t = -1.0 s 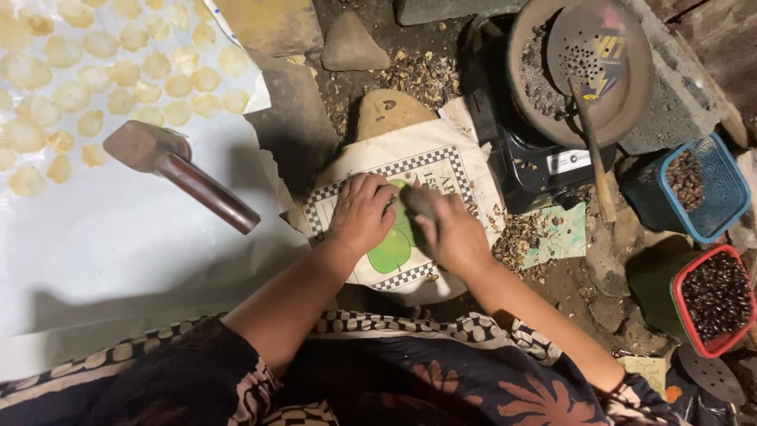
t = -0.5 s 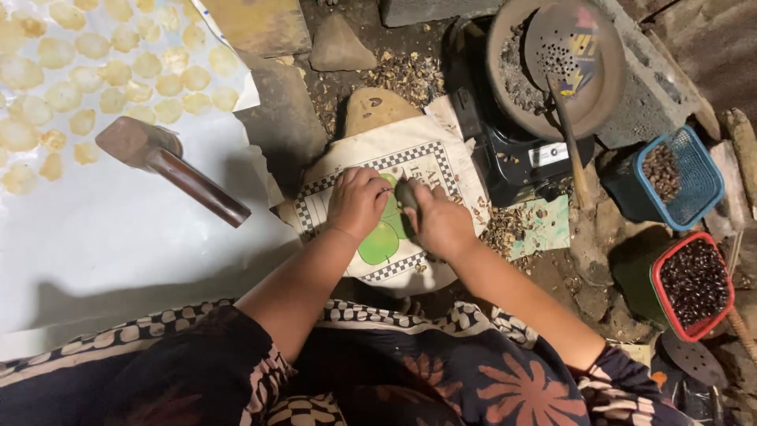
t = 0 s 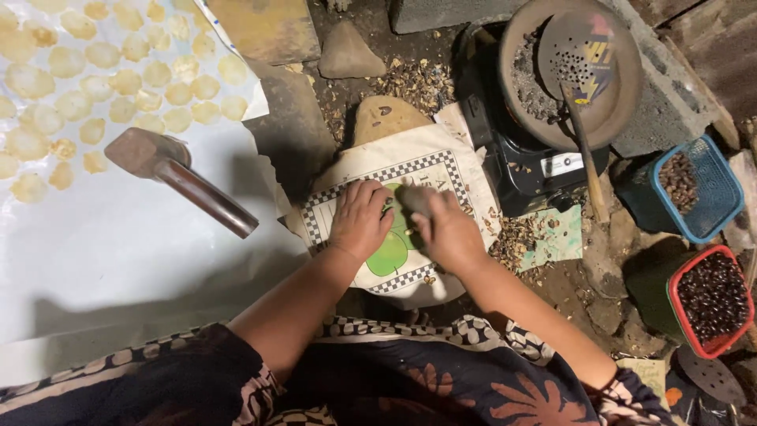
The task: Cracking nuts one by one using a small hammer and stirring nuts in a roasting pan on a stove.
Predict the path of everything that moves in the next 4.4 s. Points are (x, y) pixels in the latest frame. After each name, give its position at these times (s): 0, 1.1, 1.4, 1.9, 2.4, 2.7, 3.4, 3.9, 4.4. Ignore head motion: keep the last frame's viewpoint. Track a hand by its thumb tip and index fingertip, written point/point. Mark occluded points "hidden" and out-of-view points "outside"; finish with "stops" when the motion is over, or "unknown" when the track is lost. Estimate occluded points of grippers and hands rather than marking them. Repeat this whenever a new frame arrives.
rounded grey stone: (413, 199) (414, 204) (434, 211) (412, 189) (428, 189) (421, 185) (417, 178) (400, 189) (413, 186)
left hand: (391, 212)/(388, 193) (388, 205)/(391, 193) (402, 203)/(407, 189) (394, 198)/(395, 184) (391, 195)/(390, 184) (400, 198)/(399, 185) (389, 203)/(387, 190) (388, 202)/(384, 176) (390, 195)/(388, 188)
right hand: (414, 219)/(417, 190) (418, 223)/(425, 195) (433, 229)/(442, 201) (415, 209)/(420, 180) (425, 216)/(421, 189) (427, 200)/(429, 176) (419, 196)/(425, 173) (405, 206)/(409, 177) (416, 207)/(426, 185)

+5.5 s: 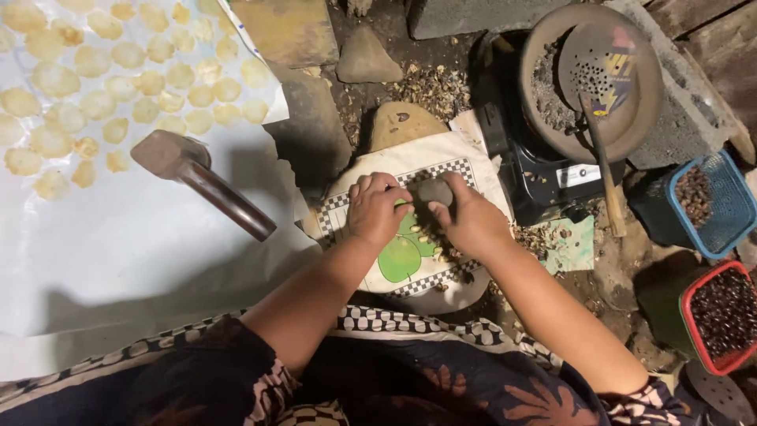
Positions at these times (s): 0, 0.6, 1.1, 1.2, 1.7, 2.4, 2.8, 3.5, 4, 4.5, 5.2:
rounded grey stone: (434, 193) (434, 198) (440, 195) (457, 180) (462, 185) stops
left hand: (410, 212)/(408, 202) (410, 218)/(405, 197) (405, 215)/(405, 199) (400, 213)/(404, 198) (403, 203)/(410, 196) (428, 218)/(430, 214) (407, 191)/(418, 196) (407, 225)/(410, 223) (407, 208)/(416, 210) (399, 186)/(396, 198) (414, 198)/(422, 201)
right hand: (438, 212)/(444, 185) (434, 213)/(443, 185) (439, 215)/(444, 182) (447, 208)/(447, 171) (427, 224)/(431, 215) (450, 240)/(452, 236) (447, 230)/(445, 226) (443, 242)/(442, 235) (458, 238)/(454, 230) (450, 248)/(451, 242) (443, 221)/(436, 217)

